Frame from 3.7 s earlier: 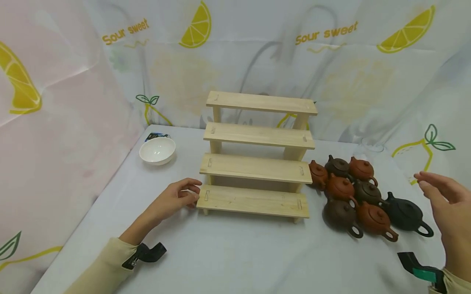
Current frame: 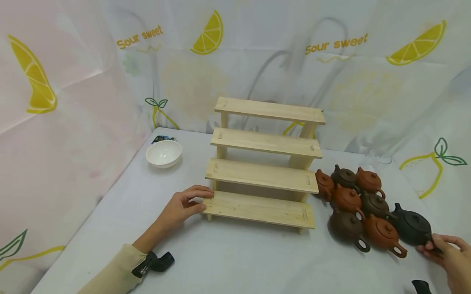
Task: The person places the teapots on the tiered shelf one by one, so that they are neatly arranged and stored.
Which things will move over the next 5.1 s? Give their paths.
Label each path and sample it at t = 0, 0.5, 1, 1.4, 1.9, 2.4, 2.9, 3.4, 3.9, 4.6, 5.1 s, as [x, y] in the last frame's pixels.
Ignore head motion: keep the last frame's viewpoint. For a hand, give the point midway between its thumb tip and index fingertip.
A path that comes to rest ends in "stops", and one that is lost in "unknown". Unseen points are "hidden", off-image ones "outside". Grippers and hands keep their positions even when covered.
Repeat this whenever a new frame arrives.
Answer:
black clay teapot: hidden [421, 222] [423, 199] [409, 177] [384, 154] [364, 135] [341, 122] [320, 112] [295, 105] [263, 95] [245, 96]

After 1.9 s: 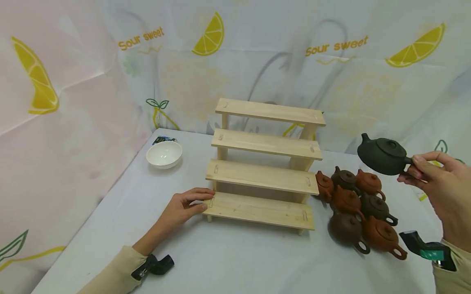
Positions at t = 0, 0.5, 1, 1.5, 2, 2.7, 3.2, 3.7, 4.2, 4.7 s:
black clay teapot: [383, 156] [364, 137] [341, 124] [320, 114] [295, 106] [263, 97] [246, 98] [237, 99] stops
right hand: [411, 158] [390, 138] [365, 122] [342, 110] [315, 101] [281, 93] [262, 92] [251, 92] stops

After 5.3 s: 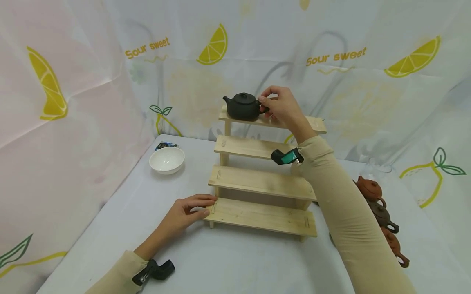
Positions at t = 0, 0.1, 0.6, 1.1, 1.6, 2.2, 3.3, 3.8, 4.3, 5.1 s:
right hand: [256, 99] [256, 99] [258, 98] [274, 97] [286, 103] [299, 114] [332, 147] [350, 170] [368, 190] [389, 210]

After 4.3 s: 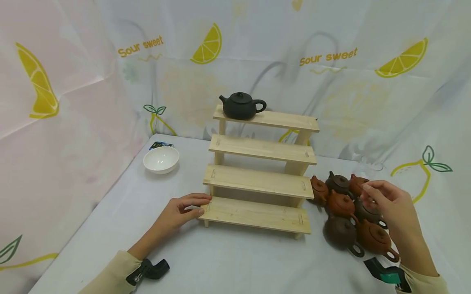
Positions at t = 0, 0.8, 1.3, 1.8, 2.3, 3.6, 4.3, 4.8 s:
red-brown clay teapot: [374, 238] [374, 238] [374, 238] [374, 238] [374, 238] [377, 236] [379, 231] [378, 228]
right hand: [359, 186] [379, 205] [386, 220] [386, 236] [388, 248] [393, 243] [397, 240] [398, 237]

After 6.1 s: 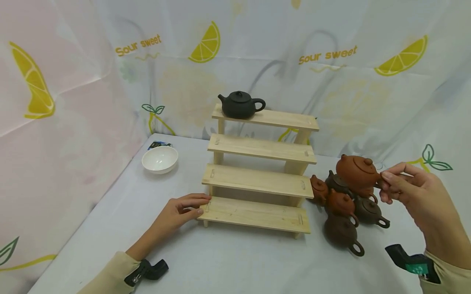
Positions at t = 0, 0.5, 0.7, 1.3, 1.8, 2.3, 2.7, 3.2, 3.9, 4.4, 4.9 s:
red-brown clay teapot: [358, 172] [338, 148] [332, 139] [308, 116] [297, 110] [292, 110] [290, 111] stops
right hand: [380, 179] [361, 151] [355, 141] [325, 114] [311, 106] [306, 103] [304, 103] [300, 104] [300, 104] [306, 103] [319, 117]

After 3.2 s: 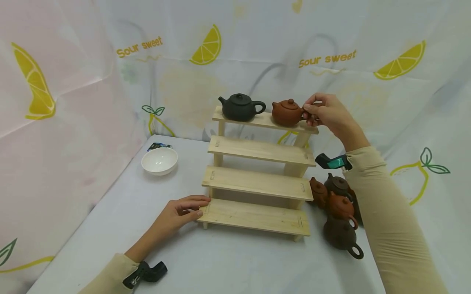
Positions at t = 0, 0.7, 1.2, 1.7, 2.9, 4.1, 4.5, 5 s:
right hand: [300, 107] [300, 106] [306, 106] [319, 119] [351, 173] [363, 225] [359, 248] [356, 250]

